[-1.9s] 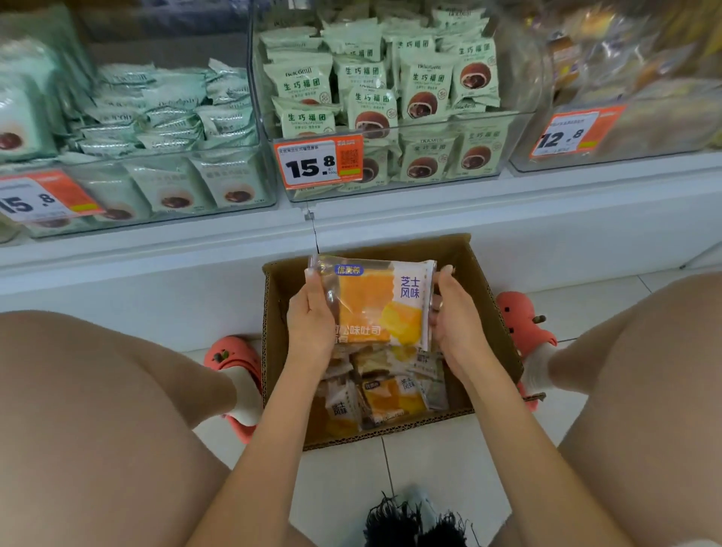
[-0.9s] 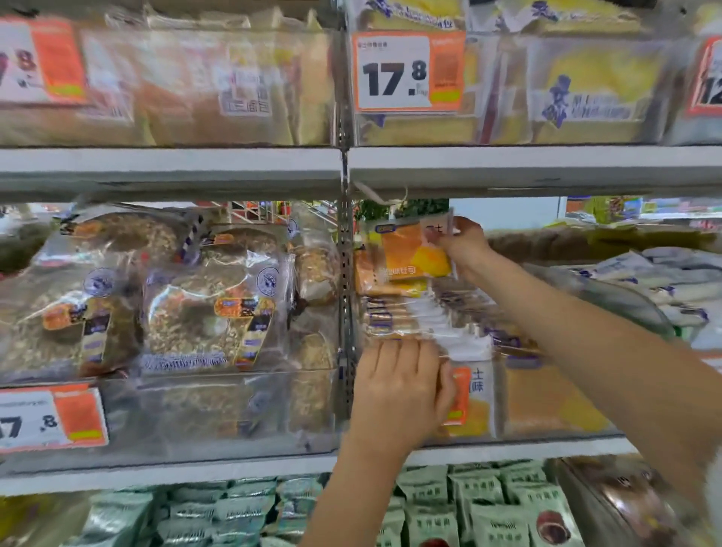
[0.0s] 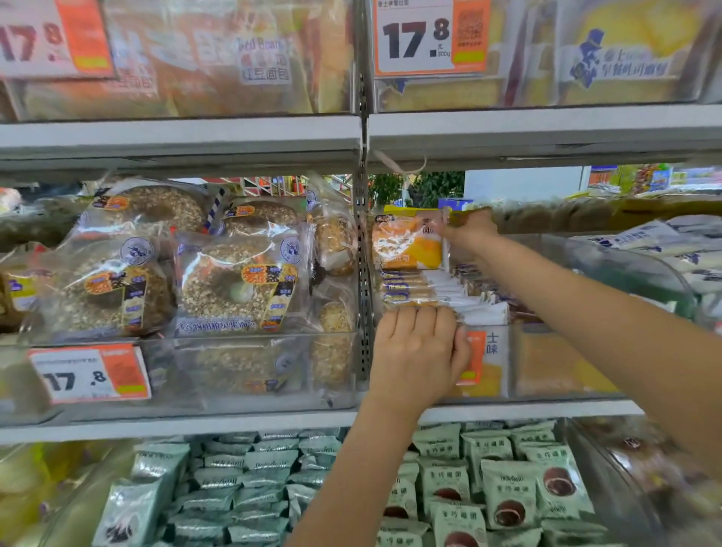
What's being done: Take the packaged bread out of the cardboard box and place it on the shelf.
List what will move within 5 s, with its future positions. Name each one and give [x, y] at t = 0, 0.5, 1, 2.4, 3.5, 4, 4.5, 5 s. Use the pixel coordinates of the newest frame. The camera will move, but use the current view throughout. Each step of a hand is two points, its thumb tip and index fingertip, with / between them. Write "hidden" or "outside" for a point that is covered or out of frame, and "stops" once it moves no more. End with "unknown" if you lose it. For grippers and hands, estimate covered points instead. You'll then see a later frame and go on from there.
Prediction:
orange packaged toast bread: [408, 241] [416, 254] [416, 254] [416, 254] [416, 254] hidden hidden hidden
orange packaged toast bread: hidden hidden hidden outside [550, 288] [417, 233] [411, 245] [420, 259]
left hand: [454, 314]/[435, 318] [465, 412]/[448, 355] outside outside [464, 322]/[436, 313] [453, 314]/[432, 321] [454, 315]/[434, 320] [464, 363]/[453, 311]
right hand: [428, 221]/[471, 216] [481, 339]/[521, 318] outside outside [550, 257]/[557, 253] [418, 218]/[437, 207] [413, 234]/[451, 218] [494, 266]/[522, 254]

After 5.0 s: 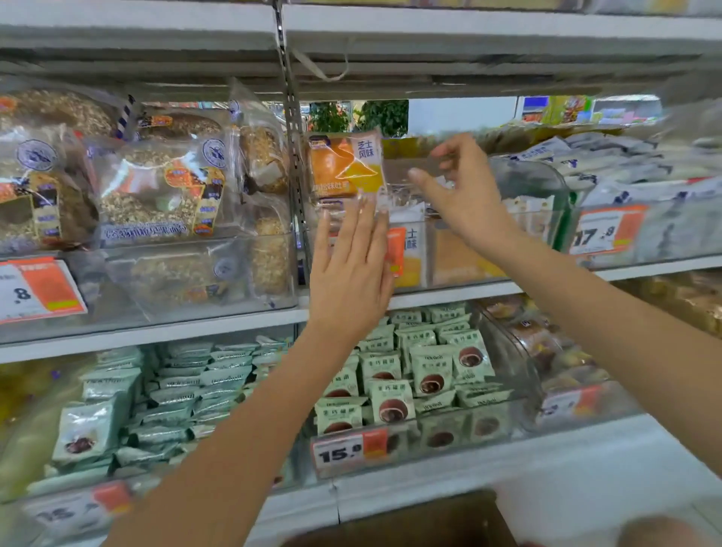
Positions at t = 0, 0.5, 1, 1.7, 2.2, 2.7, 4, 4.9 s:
orange packaged toast bread: outside outside outside outside outside outside outside [429, 377]
left hand: [387, 255]/[378, 213] outside/[408, 509] outside outside outside outside outside [281, 323]/[318, 336]
right hand: [411, 167]/[435, 157] [448, 529]/[458, 516] outside outside outside outside outside [437, 327]/[428, 315]

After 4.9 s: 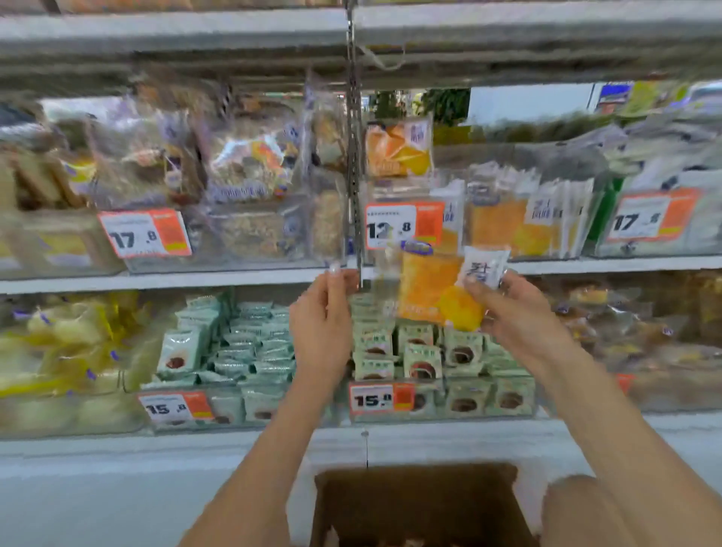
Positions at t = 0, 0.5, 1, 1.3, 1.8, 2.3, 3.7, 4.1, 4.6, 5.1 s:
orange packaged toast bread: [440, 285] [410, 129] [398, 146] [396, 140] hidden hidden hidden hidden hidden [396, 137]
orange packaged toast bread: outside outside outside outside outside outside outside outside [414, 478] [499, 149]
left hand: [335, 262]/[362, 278] [401, 184]/[391, 197] [404, 183]/[392, 198] [410, 182]/[394, 192] [429, 448]/[442, 427] outside [358, 535]/outside [351, 521]/[360, 546] [373, 424]/[373, 444] [391, 182]/[383, 190]
right hand: [462, 280]/[457, 274] [427, 111]/[432, 106] [403, 143]/[436, 127] [415, 139]/[447, 122] [450, 398]/[462, 402] outside outside/[433, 545] outside [433, 475]/[430, 455] [521, 156]/[526, 147]

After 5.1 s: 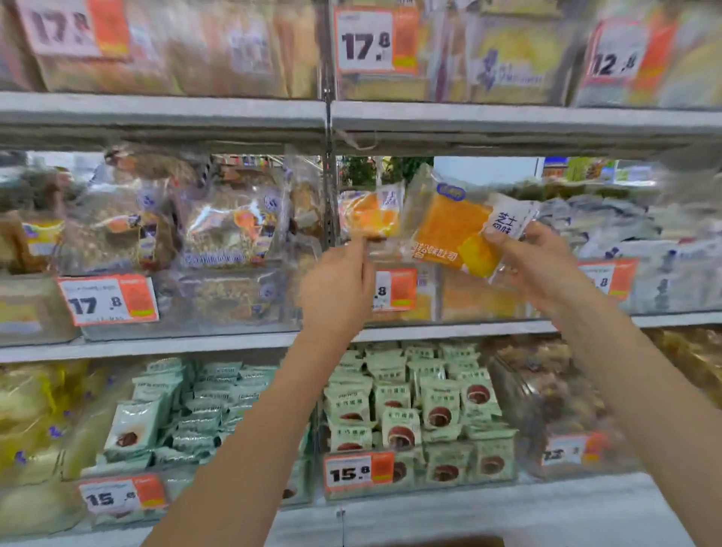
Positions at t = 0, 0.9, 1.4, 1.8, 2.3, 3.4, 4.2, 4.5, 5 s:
orange packaged toast bread: [464, 229] [373, 215] stops
orange packaged toast bread: outside outside outside outside outside outside outside [416, 458] [415, 200]
left hand: [366, 253]/[358, 259] [382, 244]/[374, 270] [388, 244]/[375, 264] [386, 395]/[393, 386] outside outside outside [351, 419]/[372, 438] [393, 255]/[380, 251]
right hand: [483, 232]/[487, 223] [380, 210]/[405, 202] [403, 213]/[434, 193] [444, 409]/[442, 390] outside outside outside [429, 441]/[431, 428] [427, 190]/[435, 180]

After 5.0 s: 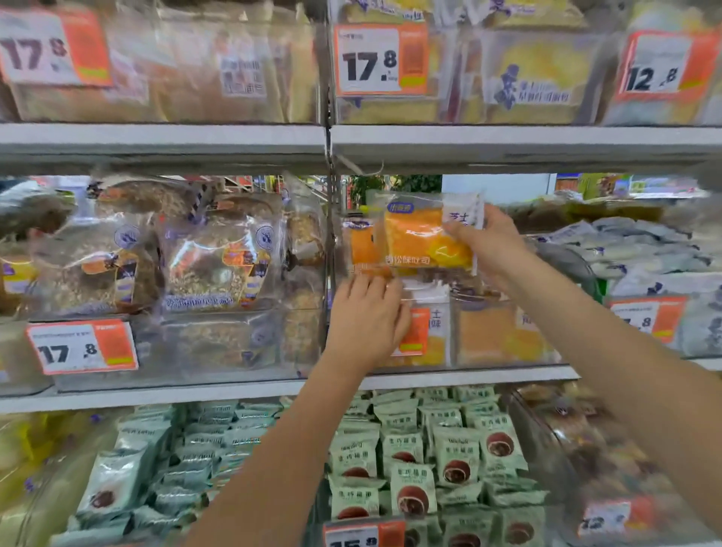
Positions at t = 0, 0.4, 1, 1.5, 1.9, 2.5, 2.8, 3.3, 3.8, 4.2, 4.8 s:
orange packaged toast bread: [426, 232] [378, 242] [376, 245] [363, 261] stops
orange packaged toast bread: outside outside outside outside outside outside outside outside outside outside [412, 223]
left hand: [402, 293]/[387, 288] [400, 289]/[383, 295] [401, 290]/[384, 296] [418, 389]/[426, 362] outside outside outside outside outside outside [392, 295]/[377, 281]
right hand: [439, 220]/[448, 208] [390, 236]/[419, 216] [388, 240]/[427, 219] [439, 326]/[439, 315] outside outside outside outside outside outside [431, 221]/[443, 203]

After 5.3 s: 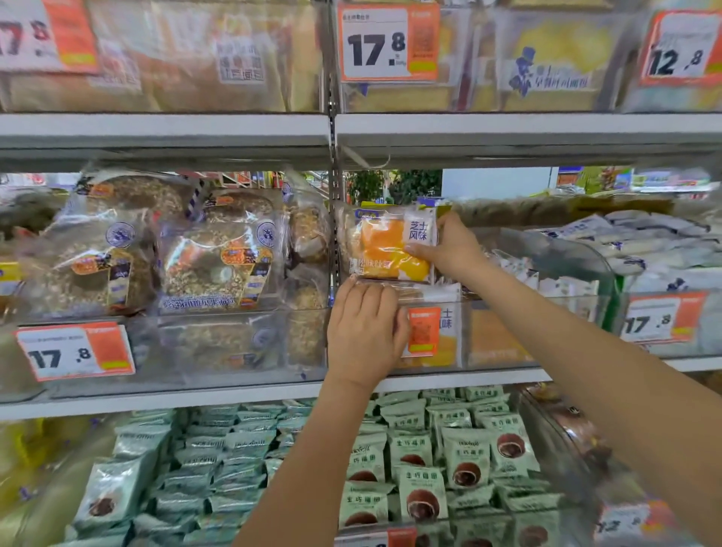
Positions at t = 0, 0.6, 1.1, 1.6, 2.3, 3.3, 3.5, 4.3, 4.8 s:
left hand: [392, 299]/[383, 299] [396, 302]/[385, 302] [406, 321]/[397, 286] outside outside outside outside outside outside
right hand: [406, 244]/[431, 227] [411, 255]/[423, 229] [417, 252]/[451, 218] outside outside outside outside outside outside

